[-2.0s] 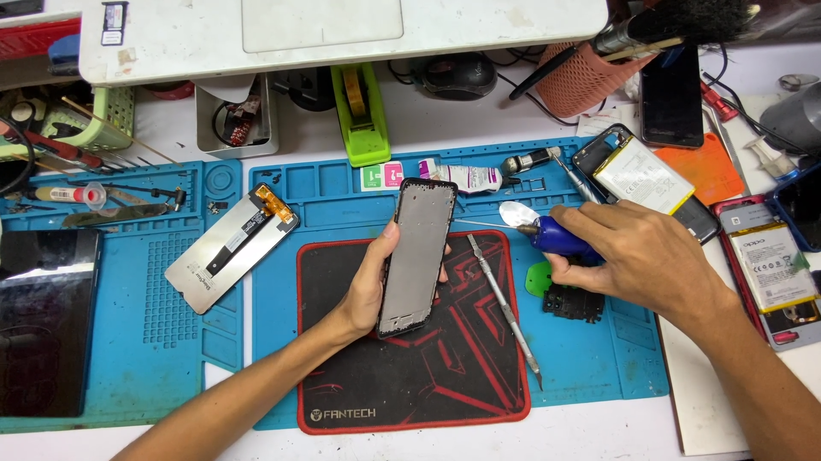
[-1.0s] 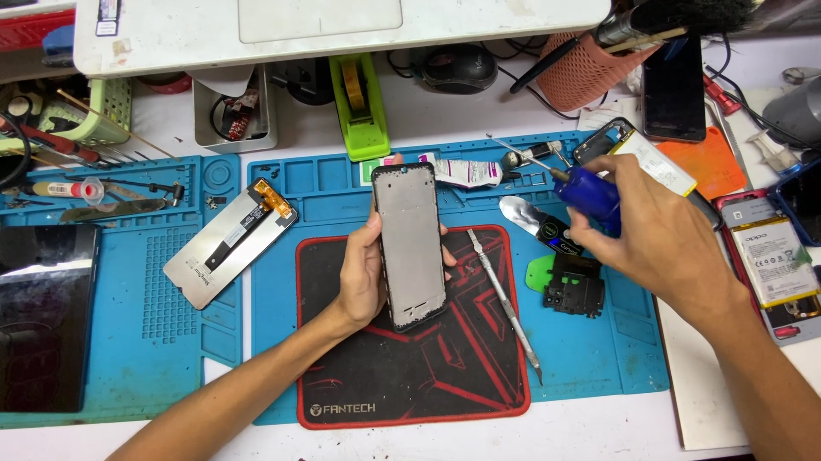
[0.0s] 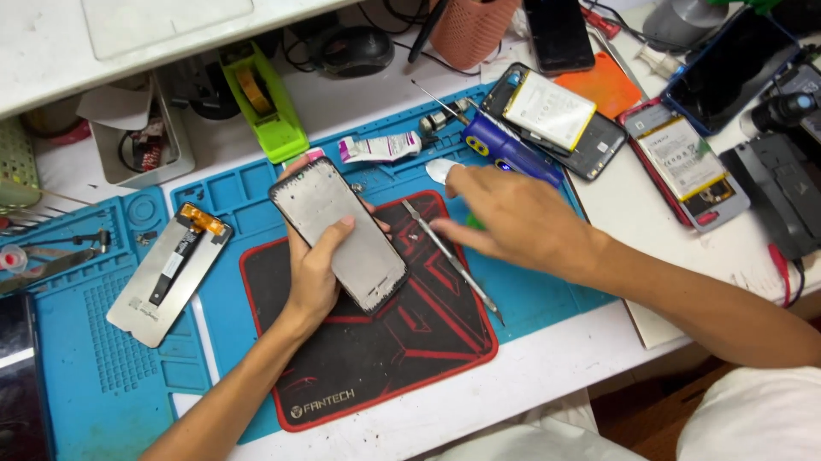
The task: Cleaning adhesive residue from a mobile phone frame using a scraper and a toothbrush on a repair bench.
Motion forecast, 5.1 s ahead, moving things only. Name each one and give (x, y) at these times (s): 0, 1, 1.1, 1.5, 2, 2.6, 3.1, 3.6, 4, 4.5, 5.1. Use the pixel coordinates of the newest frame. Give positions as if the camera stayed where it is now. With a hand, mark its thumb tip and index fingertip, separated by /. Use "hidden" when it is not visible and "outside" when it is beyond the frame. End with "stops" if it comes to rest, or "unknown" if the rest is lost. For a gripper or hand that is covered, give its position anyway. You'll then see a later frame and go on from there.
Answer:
black phone frame with silver plate: (339, 236) (341, 254) (343, 257) (342, 248) (349, 241) (337, 222) (328, 221) (326, 224) (329, 227) (322, 227) (326, 235)
silver metal scraper: (455, 262) (431, 282) (434, 282) (448, 293) (474, 295) (453, 291) (458, 299) (462, 303) (440, 276) (449, 279) (435, 270)
left hand: (355, 217)/(337, 187) (343, 230)/(309, 182) (342, 230)/(310, 183) (343, 223)/(305, 174) (346, 217)/(310, 173) (336, 199)/(307, 161) (327, 200)/(294, 163) (323, 202)/(290, 164) (323, 206)/(290, 166) (320, 203)/(290, 163) (328, 209)/(299, 166)
right hand: (442, 226)/(452, 196) (420, 287)/(397, 288) (418, 287)/(404, 279) (410, 283)/(400, 269) (421, 265)/(419, 266) (398, 248)/(402, 247) (402, 252)/(408, 258) (396, 248)/(411, 261) (371, 235)/(397, 242) (379, 236)/(399, 246) (366, 227)/(384, 236)

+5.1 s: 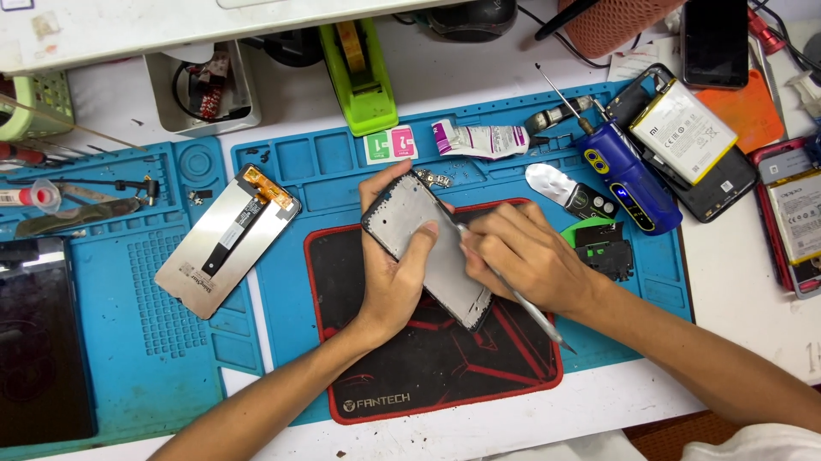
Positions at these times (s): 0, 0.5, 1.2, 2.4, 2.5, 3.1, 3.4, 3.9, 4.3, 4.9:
black phone frame with silver plate: (427, 252) (437, 258) (435, 254) (433, 257) (436, 260) (435, 259) (442, 268) stops
silver metal scraper: (516, 293) (520, 276) (513, 298) (522, 299) (515, 295) (520, 296) (526, 275) (523, 278) (520, 279) (515, 280)
left hand: (433, 222)/(410, 166) (437, 232)/(415, 173) (434, 227)/(401, 171) (435, 230)/(411, 172) (438, 232)/(416, 173) (439, 235)/(420, 176) (439, 236)/(420, 178) (446, 240)/(435, 185) (443, 244)/(434, 185) (447, 247)/(431, 181)
right hand: (465, 245)/(483, 258) (476, 234)/(484, 242) (463, 244)/(478, 261) (474, 249)/(492, 270) (471, 246)/(488, 265) (475, 240)/(490, 256) (482, 231)/(482, 222) (475, 240)/(474, 231) (469, 239)/(467, 236) (461, 233)/(466, 243)

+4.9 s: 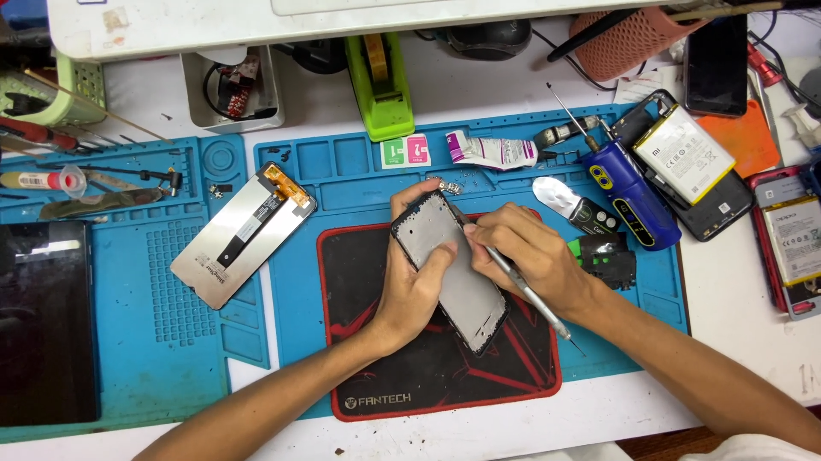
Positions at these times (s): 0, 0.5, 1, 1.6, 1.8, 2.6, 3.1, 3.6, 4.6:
black phone frame with silver plate: (449, 271) (450, 274) (451, 275) (432, 248) (432, 249) (434, 248) (436, 253) (435, 253) (432, 247)
silver metal scraper: (520, 283) (524, 287) (521, 282) (528, 308) (528, 307) (544, 314) (531, 304) (543, 312) (554, 294)
left hand: (457, 248)/(445, 185) (451, 247)/(439, 189) (455, 247)/(442, 190) (431, 223)/(391, 180) (431, 223)/(391, 180) (430, 224)/(391, 183) (436, 227)/(398, 181) (436, 231)/(401, 185) (429, 222)/(395, 174)
right hand: (470, 236)/(474, 246) (474, 243)/(481, 253) (472, 234)/(474, 240) (479, 263)/(481, 264) (479, 263)/(482, 264) (490, 265)/(503, 280) (480, 259)/(499, 277) (487, 265)/(508, 283) (492, 259)/(497, 252)

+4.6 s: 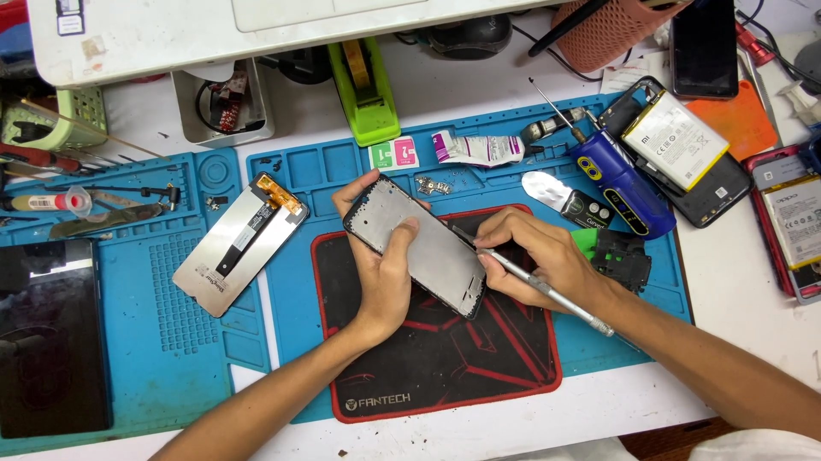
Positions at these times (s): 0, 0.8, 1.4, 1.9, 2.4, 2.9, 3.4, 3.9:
black phone frame with silver plate: (417, 246) (418, 250) (422, 256) (431, 259) (434, 266) stops
silver metal scraper: (541, 287) (533, 290) (514, 277) (521, 275) (526, 281) (523, 282) (518, 280) (508, 269)
left hand: (412, 221)/(376, 177) (415, 224)/(382, 179) (417, 230)/(386, 182) (423, 236)/(398, 184) (430, 239)/(408, 185) (427, 237)/(408, 185) (429, 237)/(408, 184) (438, 241)/(418, 187)
right hand: (478, 255)/(483, 248) (473, 257)/(480, 266) (462, 244)/(466, 254) (466, 243)/(473, 252) (466, 245)/(472, 255) (470, 244)/(475, 254) (468, 239)/(471, 250) (460, 228)/(460, 237)

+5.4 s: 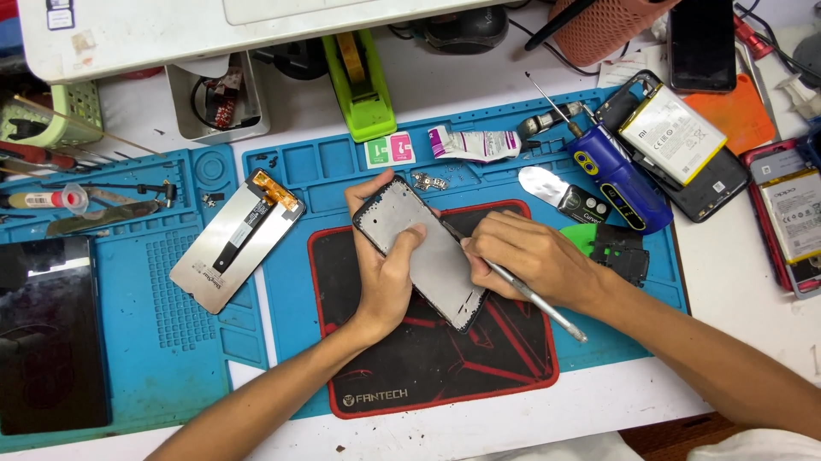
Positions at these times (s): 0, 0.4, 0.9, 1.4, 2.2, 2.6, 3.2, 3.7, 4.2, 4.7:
silver metal scraper: (520, 287) (517, 285) (533, 297) (512, 277) (529, 292) (535, 299) (516, 280) (537, 298) (525, 289) (519, 282)
left hand: (419, 228)/(392, 178) (411, 228)/(384, 180) (411, 224)/(382, 176) (407, 227)/(379, 180) stops

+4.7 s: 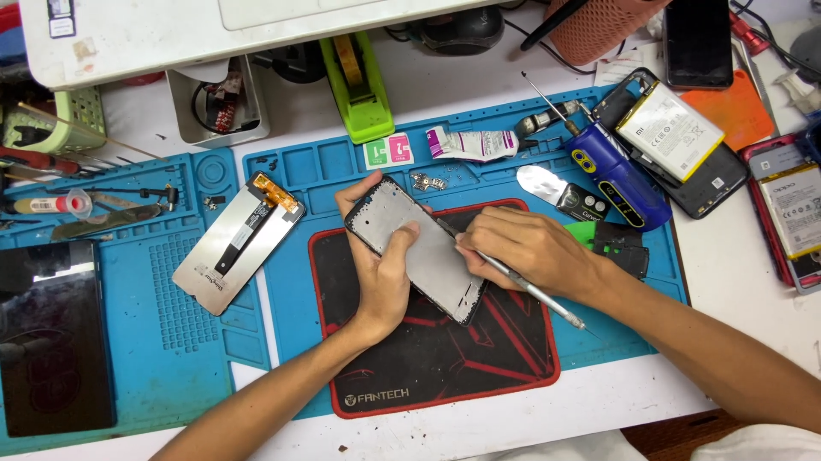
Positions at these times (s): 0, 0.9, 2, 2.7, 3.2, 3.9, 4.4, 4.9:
black phone frame with silver plate: (417, 250) (397, 231) (394, 233) (395, 230) (401, 237) (412, 248) (433, 265) (440, 272)
silver metal scraper: (516, 278) (544, 288) (525, 290) (533, 296) (526, 297) (521, 300) (521, 290) (527, 276)
left hand: (403, 225)/(372, 179) (391, 208)/(347, 164) (388, 210)/(346, 168) (391, 206)/(342, 165) (400, 215)/(359, 170) (409, 224)/(376, 175) (431, 237)/(410, 183) (445, 241)/(438, 185)
right hand: (462, 244)/(475, 256) (484, 253)/(498, 264) (462, 254)/(470, 263) (476, 251)/(480, 259) (463, 250)/(477, 261) (462, 251)/(473, 263) (464, 238)/(471, 249) (470, 222)/(475, 234)

